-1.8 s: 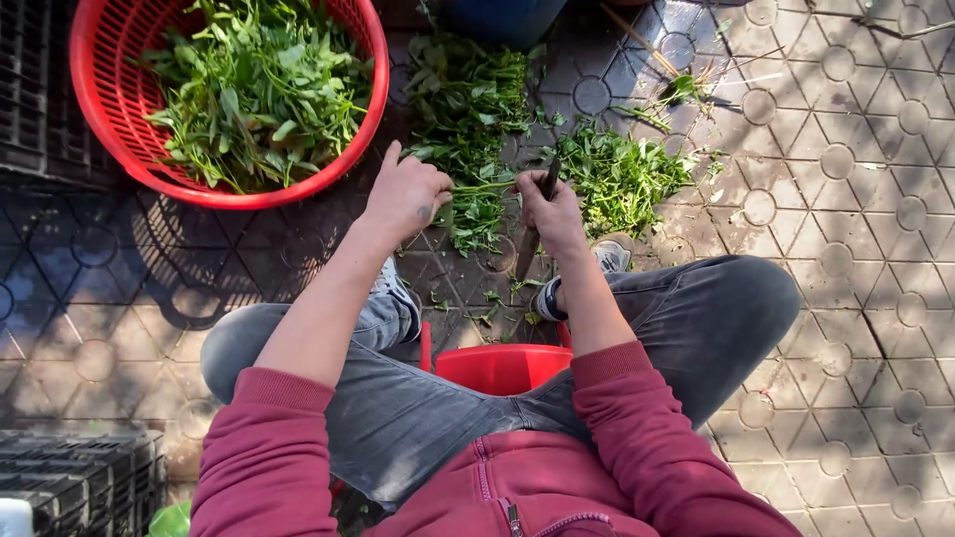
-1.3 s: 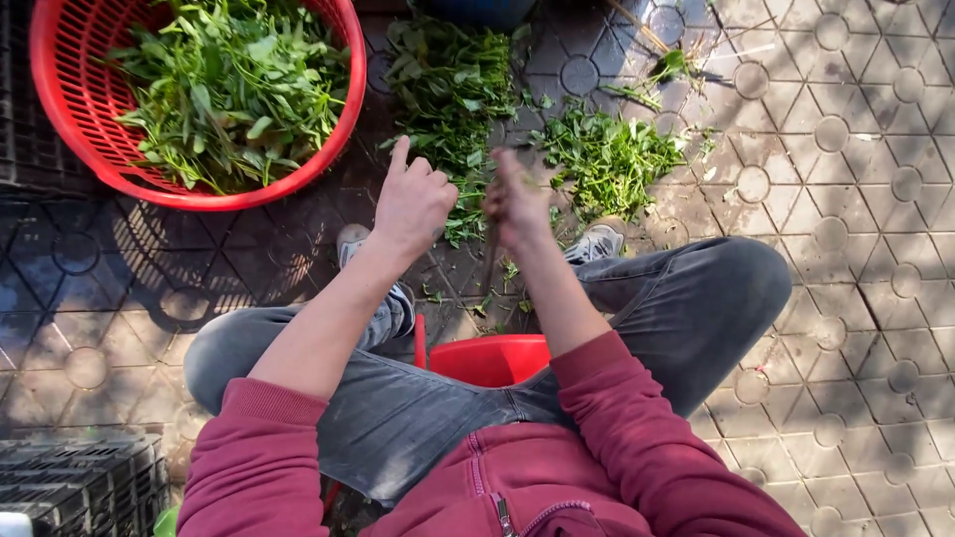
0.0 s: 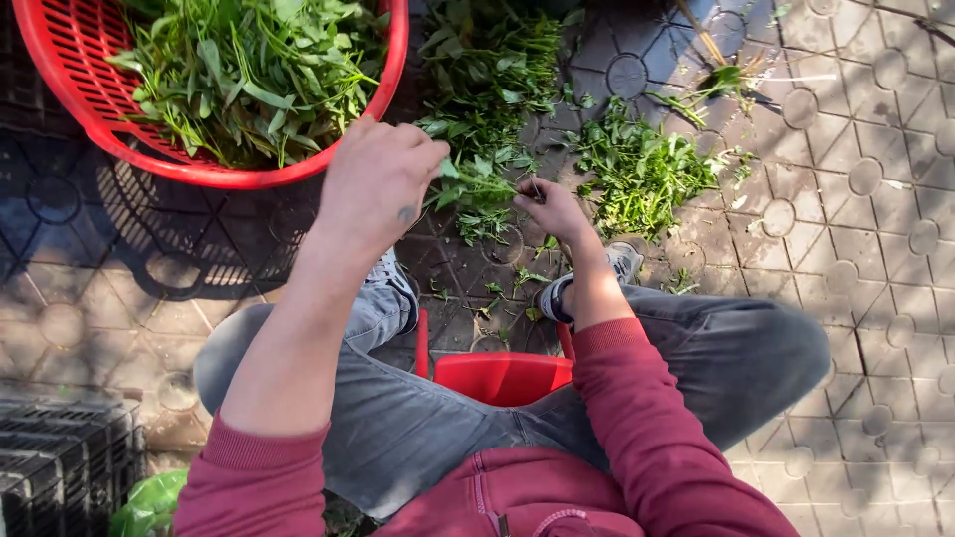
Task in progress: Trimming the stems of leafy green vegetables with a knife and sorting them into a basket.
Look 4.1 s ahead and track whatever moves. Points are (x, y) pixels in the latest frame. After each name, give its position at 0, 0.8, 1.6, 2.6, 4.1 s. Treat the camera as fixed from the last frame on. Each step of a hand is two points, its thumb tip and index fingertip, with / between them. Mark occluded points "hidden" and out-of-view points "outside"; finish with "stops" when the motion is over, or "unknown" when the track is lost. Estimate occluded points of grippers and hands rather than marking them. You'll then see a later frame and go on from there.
dark-handled knife: (537, 195) (514, 233) (523, 255) (571, 224) (528, 265)
long-stemmed leafy sprig: (475, 183) (471, 160) (482, 178) (489, 215) (497, 160)
left hand: (438, 169)/(441, 150) (453, 178)/(431, 182) (489, 207)/(481, 222) (454, 208)/(461, 208) (491, 175)/(482, 173)
right hand: (514, 202)/(517, 193) (482, 243)/(498, 232) (518, 189)/(516, 165) (661, 161)/(632, 147) (521, 183)/(513, 167)

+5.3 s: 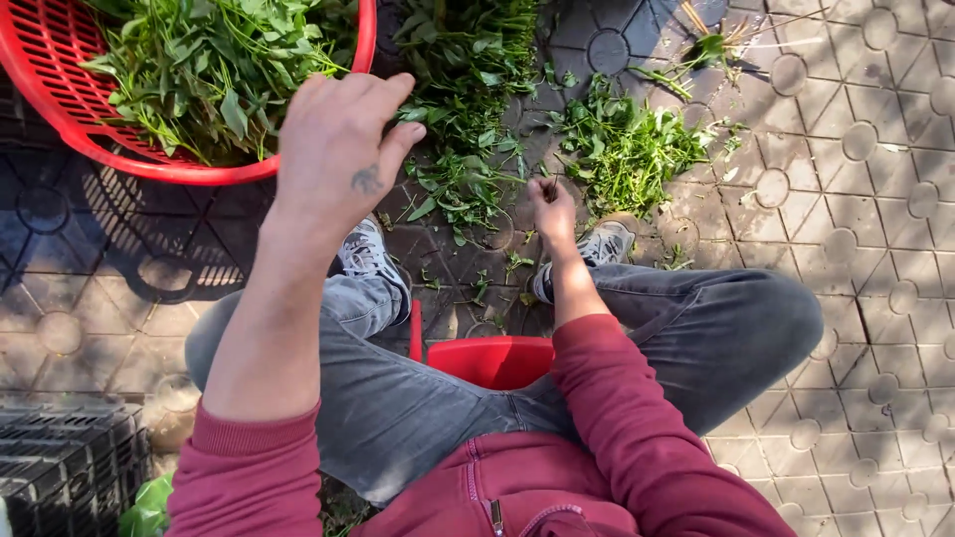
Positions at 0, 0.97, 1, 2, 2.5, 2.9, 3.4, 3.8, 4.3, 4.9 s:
dark-handled knife: (548, 191) (508, 247) (508, 246) (494, 215) (516, 218) (522, 267) (507, 212) (522, 237) (520, 230) (549, 194)
broad-leafed green sprig: hidden hidden hidden (471, 184) (478, 181) (484, 203) (465, 191) (447, 173) (417, 141) hidden
left hand: (422, 127)/(410, 84) (472, 184)/(454, 181) (476, 188)/(457, 186) (370, 156)/(338, 100) (468, 187)/(462, 172) (481, 195)/(485, 190) (464, 150)/(461, 147) (436, 138)/(435, 131) (384, 103)/(381, 90) (150, 89)/(115, 59)
right hand: (529, 183)/(531, 180) (502, 172)/(497, 159) (507, 168)/(501, 161) (471, 179)/(473, 177) (493, 168)/(497, 168) (493, 175)/(492, 174) (469, 201)/(481, 188) (492, 183)/(490, 176) (577, 146)/(576, 167) (578, 163)/(545, 155)

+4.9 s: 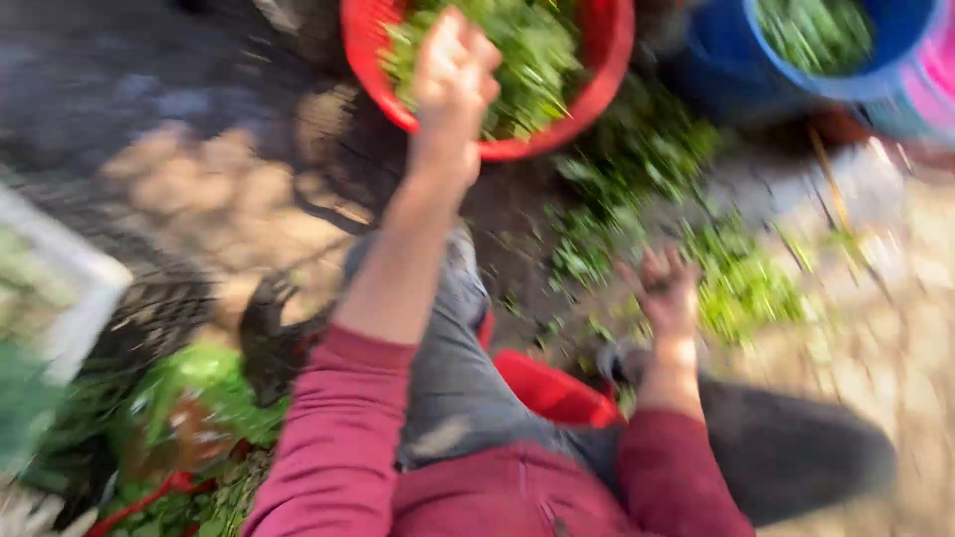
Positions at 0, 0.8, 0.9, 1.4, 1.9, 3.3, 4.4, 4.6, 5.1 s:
dark-handled knife: (657, 280) (620, 299) (610, 279) (660, 291) (638, 290) (586, 250) (650, 265) (646, 264) (680, 252)
leafy green sprig: hidden hidden (595, 275) (625, 244) (629, 223) hidden hidden hidden hidden
left hand: (476, 40)/(458, 13) (596, 98)/(596, 72) (612, 112)/(619, 81) (612, 240)/(617, 226) (603, 224)/(604, 223) (582, 153)/(587, 99) (630, 199)/(626, 214) (647, 191)/(647, 205) outside
right hand: (699, 265)/(668, 247) (604, 278)/(609, 272) (593, 275)/(605, 270) (635, 263)/(639, 251) (694, 238)/(650, 225) (564, 231)/(565, 214) (704, 201)/(663, 194) (666, 190)/(658, 192) (722, 231)/(677, 221)

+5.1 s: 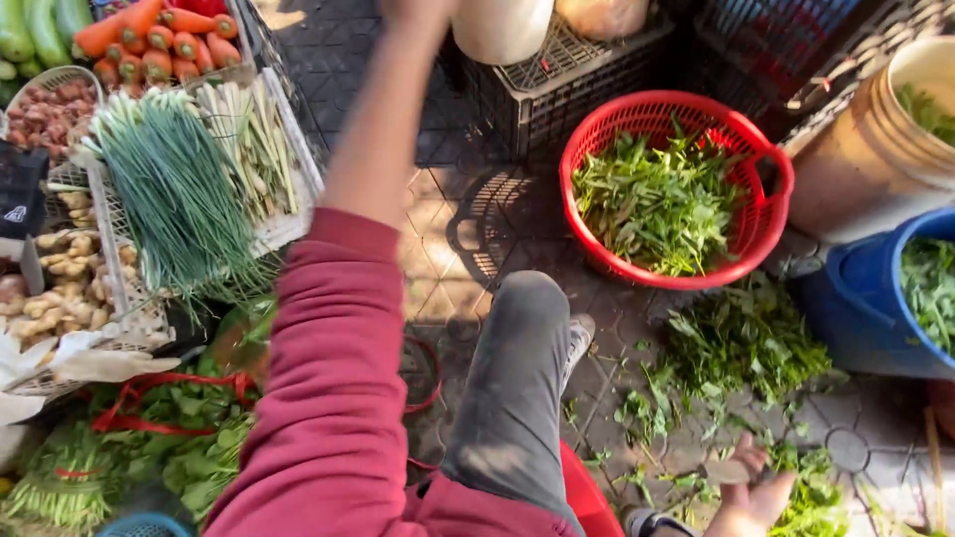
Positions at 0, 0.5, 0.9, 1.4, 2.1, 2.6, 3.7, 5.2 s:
dark-handled knife: (742, 473) (682, 487) (646, 444) (681, 414) (746, 477) (693, 458) (719, 475) (660, 441)
left hand: (509, 69)/(514, 81) (703, 222)/(703, 206) (738, 269)/(757, 231) (713, 302)/(729, 275) (698, 389)/(697, 387) (700, 408)/(692, 405) (684, 322)/(709, 292) (715, 364)/(735, 341)
right hand: (794, 475)/(749, 441) (691, 462)/(687, 470) (633, 423)/(654, 428) (671, 405)/(675, 411) (733, 434)/(744, 425) (762, 419)/(739, 415) (709, 499)/(717, 491) (637, 416)/(646, 428)

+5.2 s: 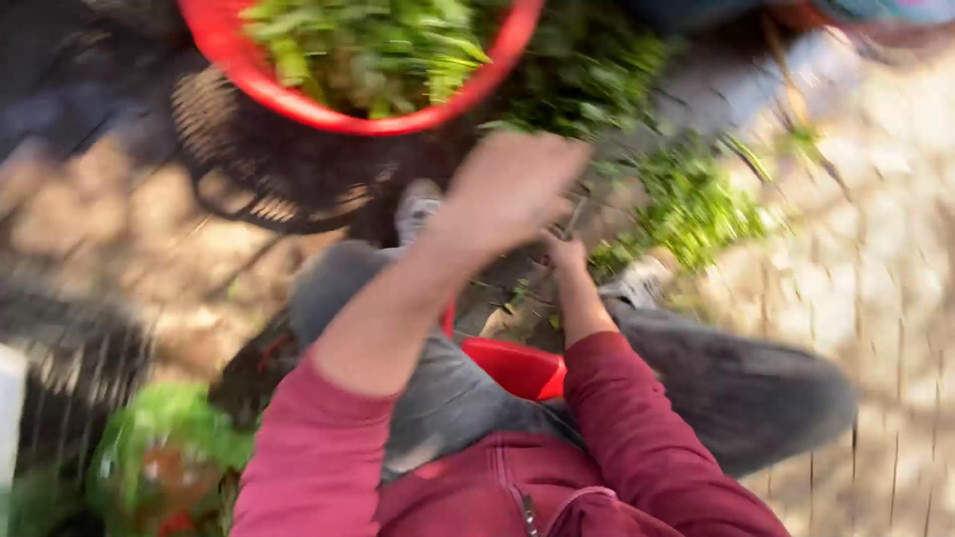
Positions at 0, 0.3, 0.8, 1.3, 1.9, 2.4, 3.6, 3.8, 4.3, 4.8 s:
dark-handled knife: (567, 231) (592, 241) (539, 196) (620, 208) (607, 246) (612, 239) (612, 221) (597, 235) (612, 253) (593, 259)
left hand: (561, 209)/(565, 171) (501, 225)/(507, 164) (534, 229)/(536, 172) (533, 125)/(528, 118) (555, 165)/(545, 157) (576, 203)/(559, 202) (563, 181)/(556, 169) (559, 172)/(547, 163) (413, 37)/outside (379, 77)/(399, 4)
right hand: (537, 228)/(550, 228) (574, 239)/(573, 244) (527, 194)/(537, 195) (587, 197)/(588, 185) (638, 207)/(606, 189) (670, 189)/(649, 188) (576, 204)/(583, 198) (628, 199)/(584, 184) (678, 222)/(640, 224) (591, 234)/(590, 234)

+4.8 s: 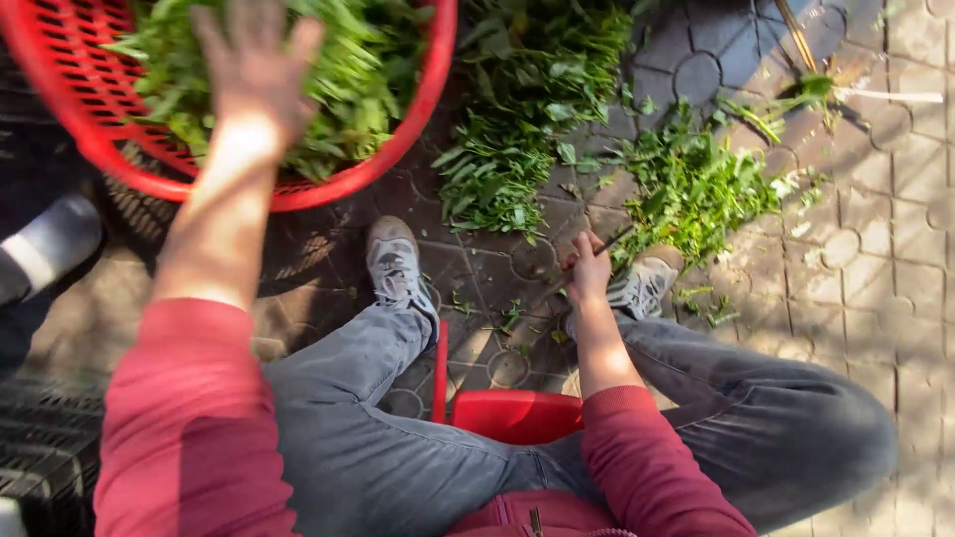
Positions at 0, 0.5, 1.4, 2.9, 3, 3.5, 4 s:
dark-handled knife: (589, 261) (565, 227) (564, 313) (606, 271) (618, 273) (613, 278) (558, 297)
small green sprig: hidden hidden (534, 251) (540, 237) (489, 226) (548, 252) (565, 246)
heap of trimmed leafy greens: (269, 78) (276, 79) (276, 132) stops
left hand: (308, 114)/(308, 28) (253, 95)/(224, 17) (521, 242)/(521, 252) (522, 260)/(509, 250) (473, 243)/(465, 241) (537, 251)/(536, 250) (548, 253)/(549, 263)
right hand: (583, 234)/(583, 233) (541, 219)/(540, 216) (565, 258)/(551, 223) (569, 245)/(571, 239) (585, 244)/(587, 239) (591, 239)/(585, 238) (591, 231)/(579, 219)

